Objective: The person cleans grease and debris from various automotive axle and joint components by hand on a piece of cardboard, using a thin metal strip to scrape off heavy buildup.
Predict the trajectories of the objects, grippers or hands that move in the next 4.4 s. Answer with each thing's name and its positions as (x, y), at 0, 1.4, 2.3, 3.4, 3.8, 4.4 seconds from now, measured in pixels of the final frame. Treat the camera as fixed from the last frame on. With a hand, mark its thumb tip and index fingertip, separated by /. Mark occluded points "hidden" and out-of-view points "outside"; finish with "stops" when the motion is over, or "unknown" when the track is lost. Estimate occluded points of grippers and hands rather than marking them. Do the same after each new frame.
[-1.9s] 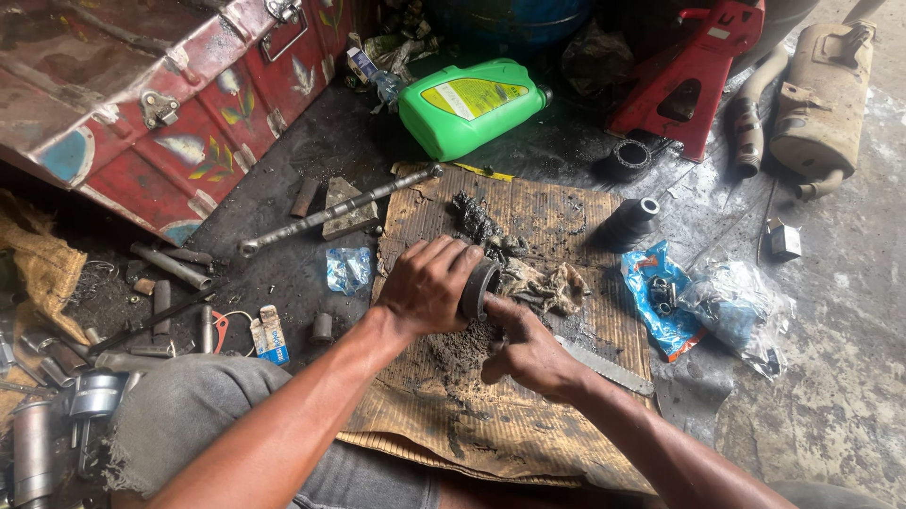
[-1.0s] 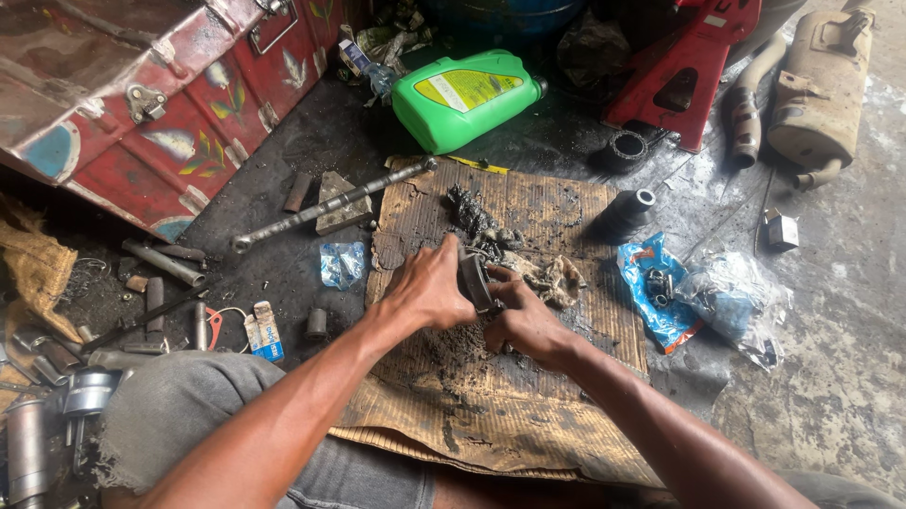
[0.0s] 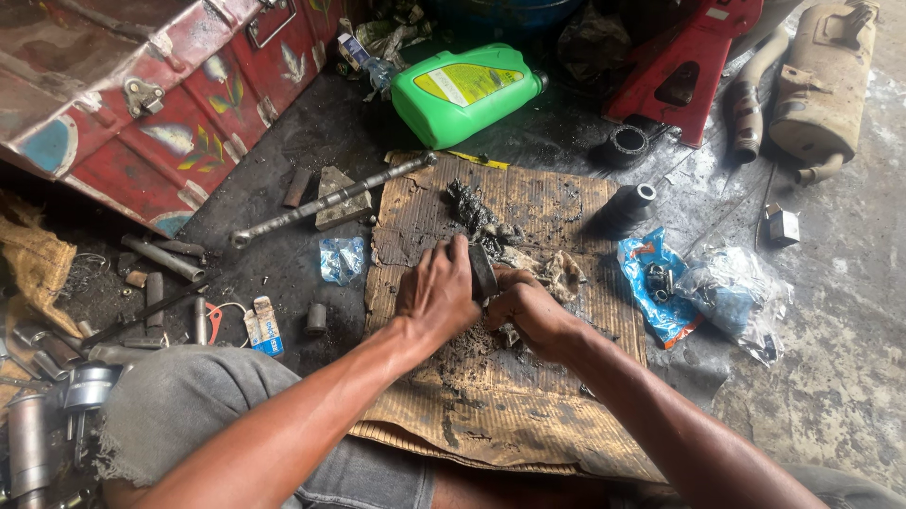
dark cylindrical metal axle joint housing: (473, 274) (480, 266) (439, 237) (463, 291) (481, 296) (431, 227)
left hand: (453, 287)/(455, 246) (472, 278)/(473, 235) (441, 244)/(432, 219) (444, 323)/(456, 299) (454, 292)/(466, 270) (438, 236)/(426, 207)
right hand: (488, 319)/(478, 309) (503, 308)/(517, 298) (498, 333)/(480, 262) (513, 296)/(470, 292) (482, 346)/(491, 275) (541, 306)/(525, 255)

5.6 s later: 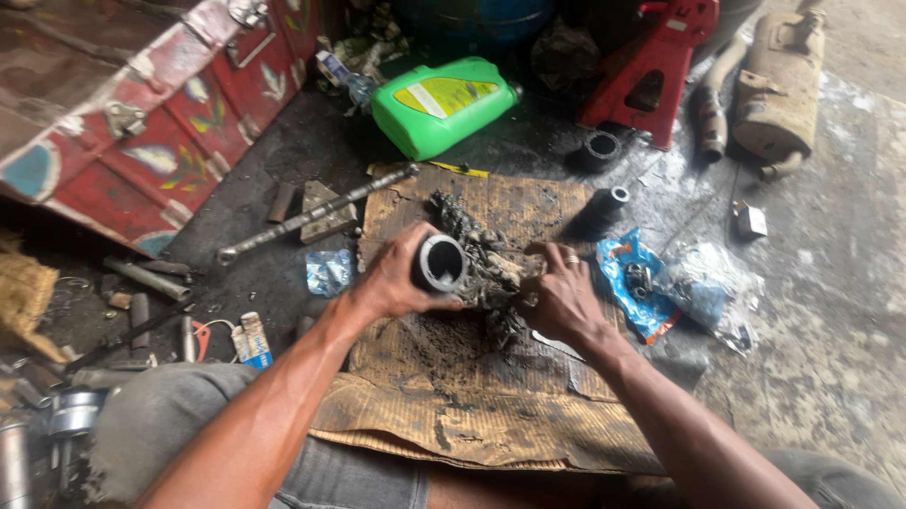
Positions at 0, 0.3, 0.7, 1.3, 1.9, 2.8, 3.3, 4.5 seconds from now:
dark cylindrical metal axle joint housing: (440, 263) (447, 277) (454, 280) (473, 310) (473, 312) (484, 296) (483, 286) (481, 284)
left hand: (462, 303)/(447, 247) (458, 313)/(457, 261) (472, 316)/(462, 260) (463, 343)/(476, 298) (439, 340)/(455, 311) (450, 301)/(480, 260) (466, 287)/(482, 246) (457, 290)/(468, 249)
right hand: (522, 305)/(525, 306) (502, 295)/(531, 294) (504, 303)/(493, 280) (500, 315)/(477, 306) (475, 334)/(462, 298) (489, 351)/(480, 327) (476, 343)/(467, 303) (476, 336)/(472, 315)

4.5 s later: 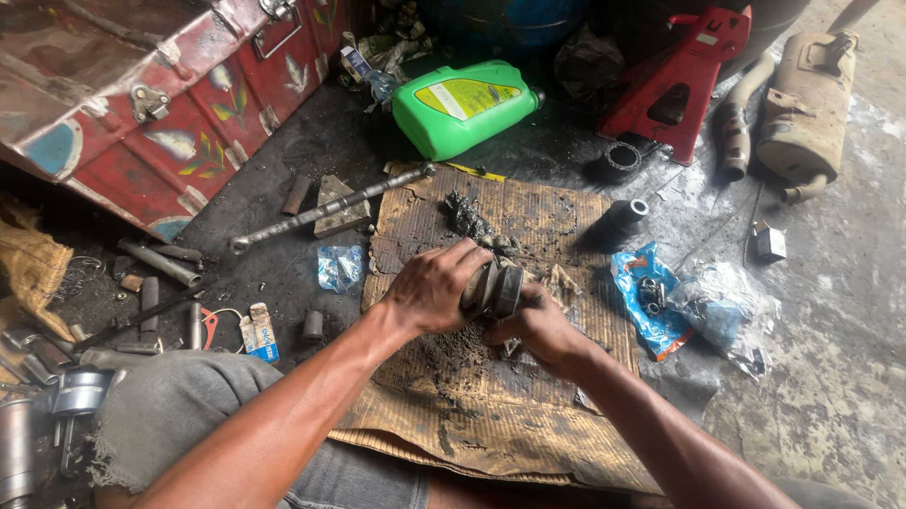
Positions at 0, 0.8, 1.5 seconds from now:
left hand: (468, 293)/(482, 252) (470, 296)/(474, 264) (460, 257)/(472, 237)
right hand: (487, 342)/(484, 319) (485, 334)/(483, 283) (496, 359)/(477, 322)

